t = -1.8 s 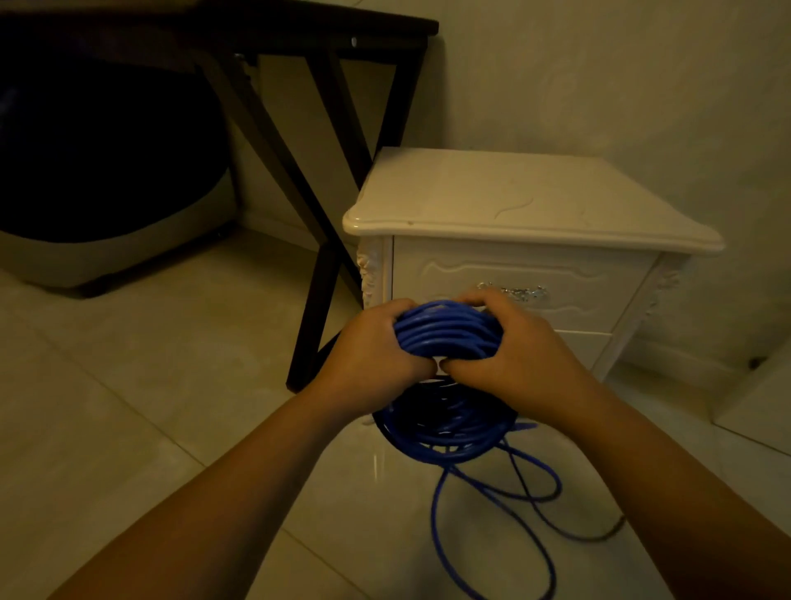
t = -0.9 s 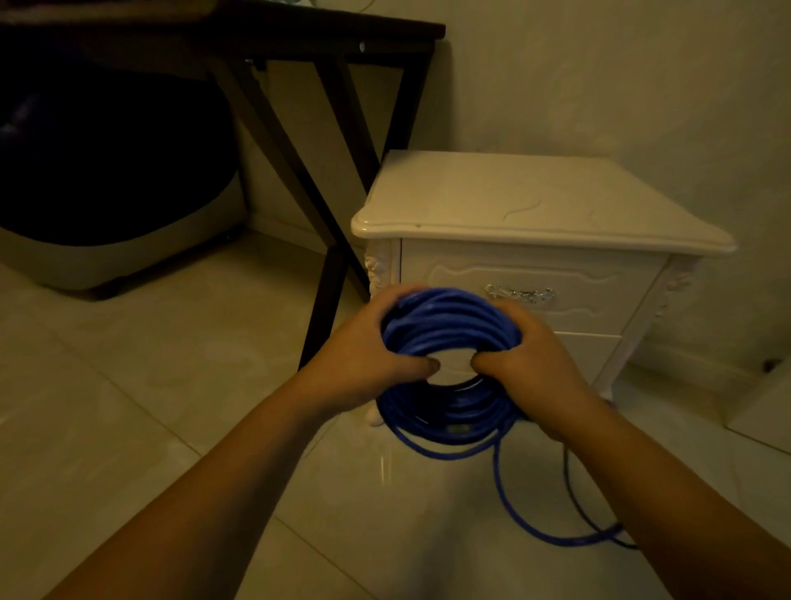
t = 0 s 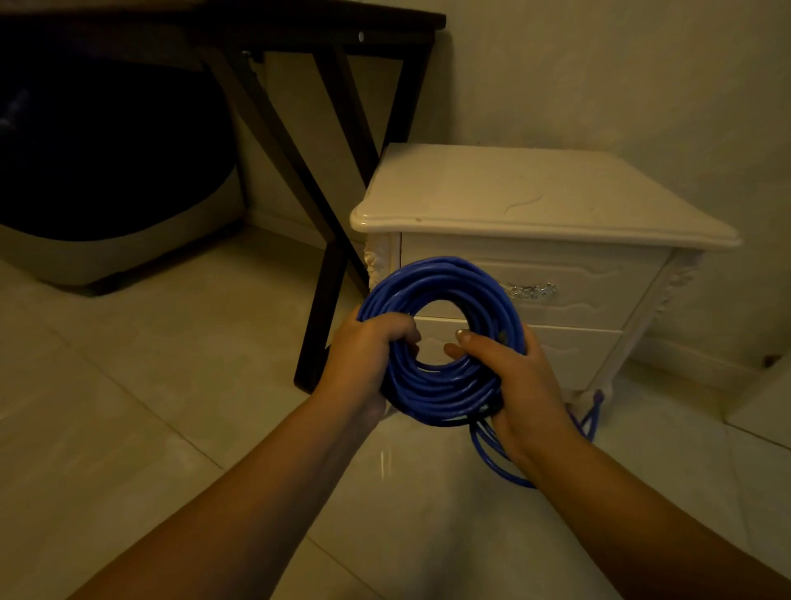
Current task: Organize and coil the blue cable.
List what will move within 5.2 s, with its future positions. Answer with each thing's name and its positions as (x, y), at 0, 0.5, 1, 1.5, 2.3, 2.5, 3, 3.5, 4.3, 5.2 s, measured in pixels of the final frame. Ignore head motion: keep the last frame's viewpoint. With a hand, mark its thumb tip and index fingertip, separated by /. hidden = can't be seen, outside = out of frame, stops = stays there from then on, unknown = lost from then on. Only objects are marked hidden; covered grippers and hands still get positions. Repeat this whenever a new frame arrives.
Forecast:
blue cable: (442, 341) (474, 322) (451, 373) (443, 334) (453, 370) (450, 374) (435, 333) (463, 330) (457, 360) (457, 376)
left hand: (417, 339)/(415, 314) (451, 338)/(432, 290) (438, 365)/(430, 330) (416, 328)/(402, 297) (444, 372)/(440, 284) (442, 377)/(445, 326) (414, 333)/(406, 311) (454, 353)/(450, 331) (431, 354)/(434, 310) (456, 384)/(461, 302)
right hand: (458, 337)/(474, 310) (484, 336)/(495, 303) (455, 361)/(444, 314) (461, 336)/(466, 311) (467, 365)/(464, 317) (456, 365)/(448, 323) (455, 345)/(466, 305) (477, 339)/(490, 318) (466, 347)/(479, 305) (466, 357)/(463, 323)

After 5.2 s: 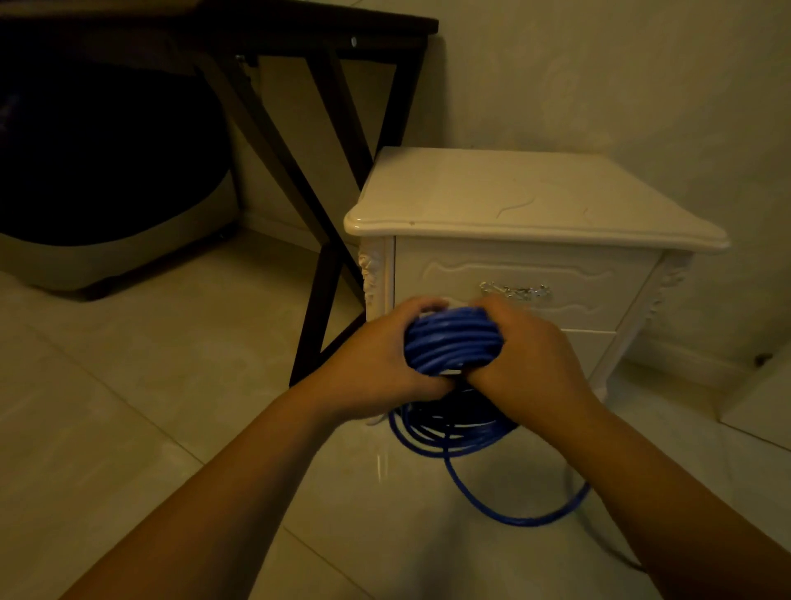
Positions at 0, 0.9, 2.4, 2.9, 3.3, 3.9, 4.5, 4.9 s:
blue cable: (451, 380) (441, 317) (445, 318) (456, 340) (452, 385) (440, 321) (445, 378) (453, 375)
left hand: (449, 388)/(454, 305) (420, 334)/(407, 314) (419, 330)/(412, 309) (445, 358)/(421, 278) (444, 392)/(449, 337) (416, 333)/(402, 315) (444, 378)/(444, 315) (438, 370)/(439, 326)
right hand: (460, 361)/(456, 327) (452, 336)/(449, 320) (455, 335)/(464, 312) (475, 341)/(484, 299) (449, 361)/(437, 318) (450, 331)/(477, 295) (460, 371)/(447, 309) (457, 355)/(458, 297)

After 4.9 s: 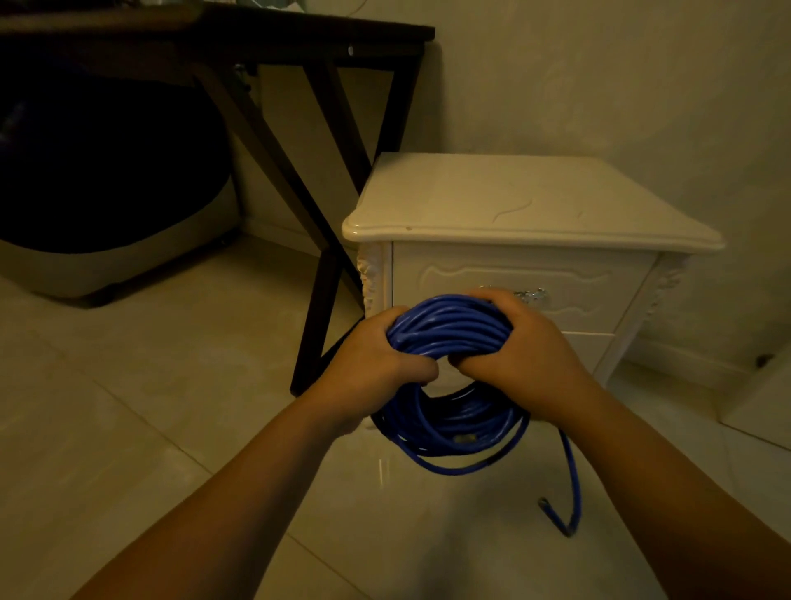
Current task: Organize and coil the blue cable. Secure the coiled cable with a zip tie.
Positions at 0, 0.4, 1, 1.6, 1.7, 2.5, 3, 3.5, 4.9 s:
blue cable: (449, 379) (444, 337) (472, 322) (439, 362) (444, 414) (406, 320) (411, 313) (405, 310) (426, 359)
white zip tie: (513, 210) (513, 210) (513, 210) (513, 210) (513, 210) (513, 210) (506, 208) (489, 127) (446, 335)
left hand: (434, 374)/(435, 330) (421, 343)/(416, 323) (500, 392)/(449, 324) (429, 383)/(429, 359) (434, 415)/(450, 384) (396, 321)/(386, 315) (400, 313)/(393, 310) (391, 313)/(389, 311) (451, 362)/(376, 229)
right hand: (453, 359)/(453, 301) (465, 342)/(482, 312) (481, 351)/(485, 346) (454, 364)/(462, 251) (437, 394)/(401, 292) (529, 200)/(521, 188) (513, 206)/(506, 206) (548, 90)/(533, 91) (445, 311)/(431, 310)

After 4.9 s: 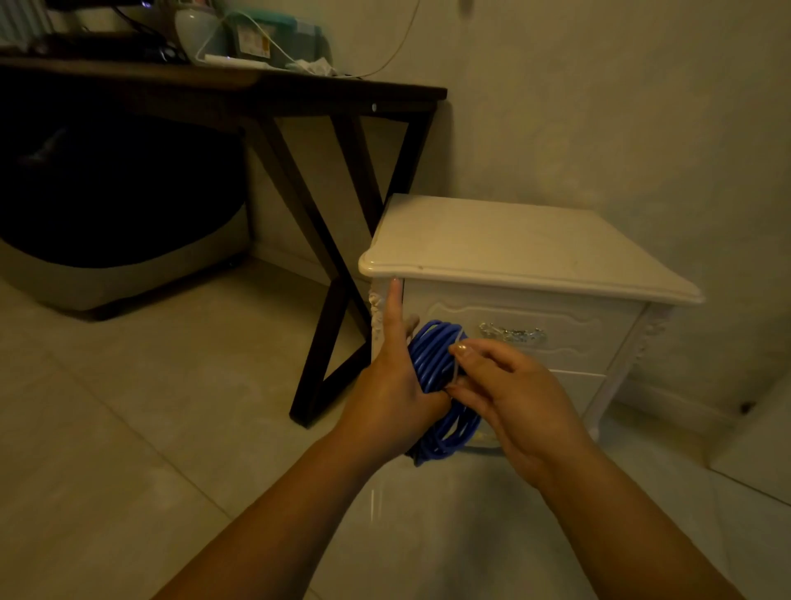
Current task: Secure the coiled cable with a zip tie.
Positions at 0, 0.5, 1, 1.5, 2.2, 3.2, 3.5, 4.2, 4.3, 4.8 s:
blue cable: (439, 390) (445, 384) (454, 381) (453, 382) (460, 385) (440, 354) (460, 350) (459, 380) (451, 369) (447, 367)
white zip tie: (456, 369) (459, 349) (465, 347) (464, 347) (457, 337) (384, 321) (401, 338) (475, 413) (470, 398) (475, 397)
left hand: (460, 393)/(401, 273) (459, 391)/(435, 316) (469, 393)/(454, 319) (468, 394)/(458, 314) (471, 368)/(461, 325) (422, 347)/(402, 310) (437, 346)/(420, 308) (448, 386)/(443, 358) (434, 368)/(428, 349) (432, 365)/(425, 353)
right hand: (457, 347)/(444, 346) (463, 349)/(450, 350) (468, 352)/(451, 356) (467, 353)/(452, 355) (460, 347)/(449, 353) (463, 360)/(493, 351) (482, 370)/(485, 363) (463, 367)/(446, 302) (489, 307)/(485, 261) (573, 267)/(595, 275)

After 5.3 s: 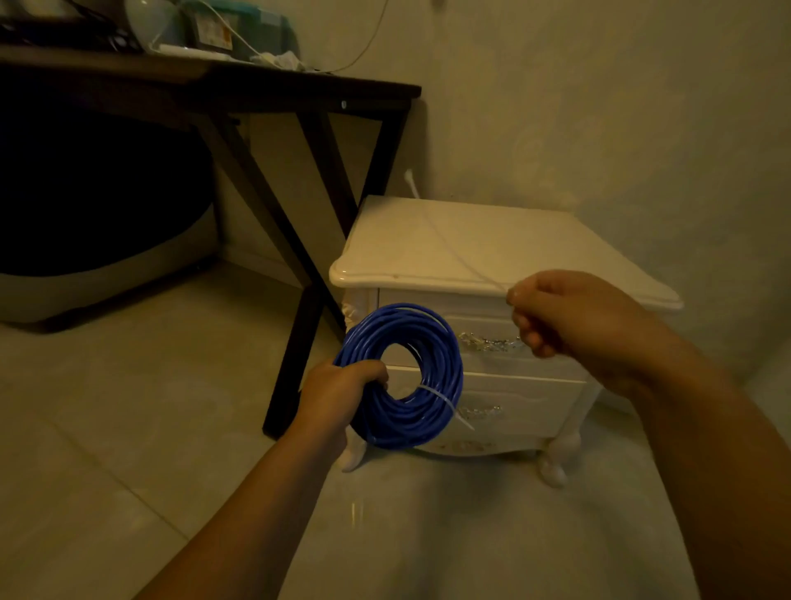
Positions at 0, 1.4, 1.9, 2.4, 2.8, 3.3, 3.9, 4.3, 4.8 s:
blue cable: (399, 376) (423, 410) (425, 421) (422, 422) (435, 426) (447, 423) (448, 424) (449, 427) (456, 432)
white zip tie: (446, 401) (465, 462) (449, 463) (439, 467) (443, 474) (437, 473) (435, 473) (433, 481) (451, 480)
white zip tie: (454, 251) (428, 381) (425, 387) (429, 387) (445, 390) (454, 386) (454, 385) (454, 383) (445, 376)
left hand: (385, 376)/(381, 374) (407, 403)/(352, 313) (423, 406)/(404, 338) (428, 402)/(403, 331) (441, 413)/(423, 343) (446, 421)/(441, 344) (444, 423)/(444, 344) (452, 423)/(459, 350) (469, 412)/(454, 350)
right hand: (508, 302)/(506, 324) (440, 383)/(413, 369) (444, 372)/(426, 373) (440, 374)/(428, 376) (438, 360)/(432, 347) (448, 374)/(441, 390) (447, 377)/(443, 394) (445, 367)/(440, 388) (475, 345)/(456, 338)

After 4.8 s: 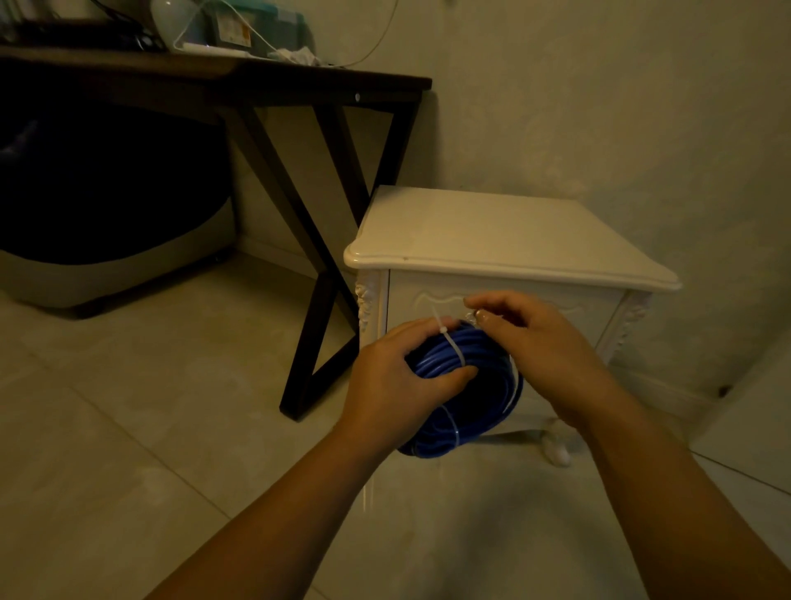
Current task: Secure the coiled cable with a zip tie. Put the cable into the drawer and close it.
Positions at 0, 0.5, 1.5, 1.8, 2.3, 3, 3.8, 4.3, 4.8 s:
blue cable: (459, 387) (449, 390) (444, 390) (412, 374) (416, 339) (506, 292) (511, 326) hidden hidden
white zip tie: (454, 428) (450, 430) (442, 428) (451, 404) (464, 366) (576, 289) hidden hidden hidden
white zip tie: (450, 339) (440, 337) (438, 335) (368, 324) (357, 304) hidden hidden hidden hidden
white nightstand drawer with silver handle: (497, 315) (497, 315) (497, 315) (497, 315) (500, 319) (528, 397) (528, 397) (499, 335) (490, 313)
left hand: (471, 370)/(458, 316) (460, 365)/(453, 318) (458, 362)/(451, 319) (399, 330)/(383, 323) (380, 306)/(384, 305) (476, 267)/(483, 277) (500, 360)/(497, 312) (468, 339)/(466, 310) (458, 328)/(452, 291)
right hand: (476, 311)/(459, 306) (463, 324)/(442, 315) (454, 327)/(442, 316) (496, 357)/(499, 336) (487, 342)/(490, 339) (544, 278)/(533, 295) (526, 355)/(519, 320) (500, 331)/(499, 322) (492, 328)/(492, 300)

